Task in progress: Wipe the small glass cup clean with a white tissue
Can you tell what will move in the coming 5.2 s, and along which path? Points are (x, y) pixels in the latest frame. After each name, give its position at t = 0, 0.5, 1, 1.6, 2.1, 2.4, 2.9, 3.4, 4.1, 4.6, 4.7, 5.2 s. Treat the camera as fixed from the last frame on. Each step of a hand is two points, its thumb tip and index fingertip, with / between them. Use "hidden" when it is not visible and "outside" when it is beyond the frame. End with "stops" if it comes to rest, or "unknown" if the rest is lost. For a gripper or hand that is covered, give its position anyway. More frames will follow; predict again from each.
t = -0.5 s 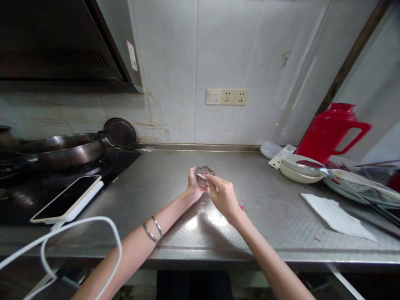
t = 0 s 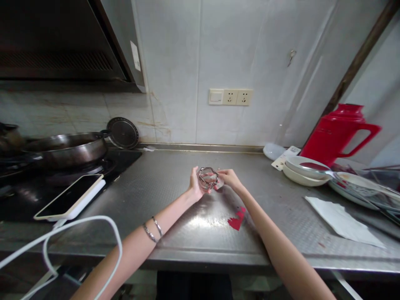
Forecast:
small glass cup: (208, 179) (211, 180) (212, 183) (216, 173) (216, 176) (211, 174) (208, 171) (208, 174) (209, 176) stops
small folded white tissue: (219, 182) (221, 187) (221, 188) (221, 188) (221, 188) (221, 188) (219, 186) (219, 186) (217, 158) (214, 166) (219, 162) (216, 167)
left hand: (199, 167)/(214, 173) (202, 167)/(218, 175) (205, 166)/(221, 177) (215, 170)/(206, 158) (224, 186)/(209, 164) (218, 183)/(207, 166) (216, 182)/(206, 165) (216, 185)/(207, 167) (215, 187)/(208, 167) (218, 184)/(209, 169) stops
right hand: (219, 175)/(215, 176) (220, 170)/(216, 171) (219, 178)/(212, 179) (220, 168)/(223, 163) (216, 172)/(219, 163) (220, 166)/(218, 165) (216, 182)/(213, 177) (215, 183)/(212, 181) (216, 162)/(215, 163) (217, 169)/(211, 171) (221, 165)/(215, 168) (221, 167)/(215, 174)

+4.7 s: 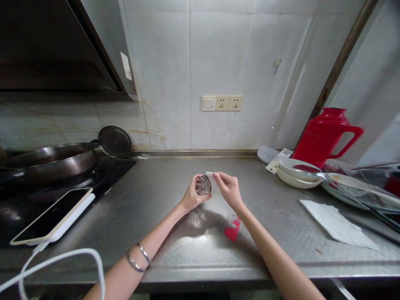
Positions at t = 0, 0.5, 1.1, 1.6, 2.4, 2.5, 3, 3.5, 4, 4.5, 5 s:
small folded white tissue: (209, 174) (207, 180) (209, 179) (203, 184) (206, 182) (206, 183) (209, 177) (209, 176) (207, 176) (210, 174) (208, 177)
left hand: (212, 196)/(204, 178) (214, 196)/(205, 180) (214, 193)/(205, 180) (215, 194)/(208, 181) (216, 193)/(209, 182) (216, 193)/(209, 182) (215, 189)/(207, 180) (215, 192)/(207, 179) (210, 185)/(207, 181) (212, 193)/(209, 176) (215, 198)/(204, 176)
right hand: (214, 175)/(208, 178) (213, 177)/(208, 185) (215, 175)/(209, 181) (206, 187)/(200, 191) (209, 181)/(203, 182) (209, 183)/(202, 183) (212, 177)/(208, 178) (212, 178)/(207, 176) (212, 176)/(207, 173) (205, 191)/(204, 171) (210, 177)/(204, 177)

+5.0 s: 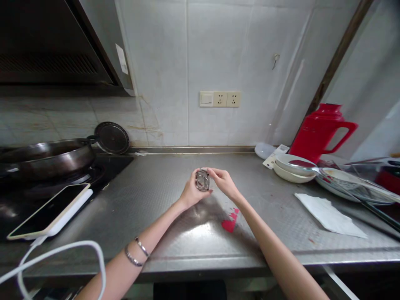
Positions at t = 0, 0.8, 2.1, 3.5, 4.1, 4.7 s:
left hand: (213, 191)/(201, 170) (215, 195)/(206, 173) (214, 190)/(204, 171) (213, 183)/(203, 174) (215, 192)/(206, 175) (215, 192)/(206, 177)

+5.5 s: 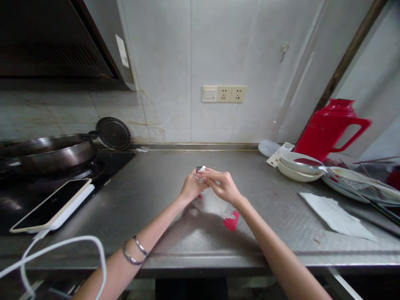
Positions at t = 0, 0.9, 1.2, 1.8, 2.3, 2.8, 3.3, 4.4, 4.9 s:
small folded white tissue: (202, 169) (204, 169) (209, 167) (207, 165) (212, 168) (213, 162) (211, 164) (204, 170) (203, 171)
left hand: (213, 183)/(209, 173) (214, 179)/(208, 174) (214, 179)/(207, 174) (214, 182)/(207, 168) (215, 194)/(202, 161) (215, 191)/(205, 167) (216, 188)/(204, 168) (217, 193)/(208, 171) (217, 194)/(209, 173)
right hand: (205, 179)/(196, 177) (210, 173)/(202, 171) (214, 168)/(208, 169) (204, 179)/(202, 163) (209, 169)/(206, 171) (216, 163)/(212, 167) (216, 166)/(209, 166) (210, 173)/(203, 172) (210, 172)/(203, 171)

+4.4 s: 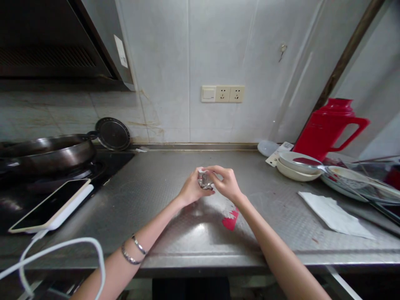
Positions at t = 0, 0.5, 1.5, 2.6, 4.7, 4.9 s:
small glass cup: (206, 179) (206, 180) (202, 175) stops
left hand: (215, 193)/(206, 171) (215, 194)/(207, 173) (213, 183)/(207, 172) (208, 174)/(201, 170) (211, 184)/(203, 175) (212, 182)/(202, 172)

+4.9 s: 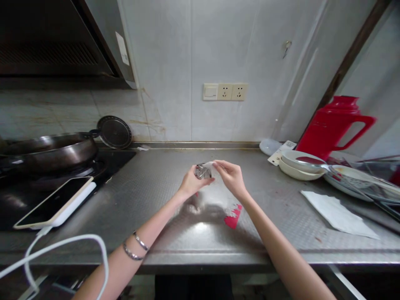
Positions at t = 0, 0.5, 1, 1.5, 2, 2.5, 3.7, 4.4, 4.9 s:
small glass cup: (202, 172) (203, 171) (204, 171) (203, 172) (204, 173) (205, 174) (208, 176) (209, 177) (206, 175)
left hand: (214, 180)/(204, 171) (214, 175)/(207, 168) (209, 172)/(208, 169) (215, 185)/(202, 160) (217, 185)/(204, 164) (216, 185)/(204, 165) (219, 190)/(207, 166) (220, 189)/(209, 168) (218, 184)/(208, 169)
right hand: (214, 165)/(209, 165) (212, 173)/(204, 161) (206, 183)/(204, 160) (206, 174)/(203, 164) (213, 164)/(207, 166) (214, 169)/(205, 168) (216, 164)/(211, 169) (213, 166)/(206, 166) (211, 170)/(203, 169)

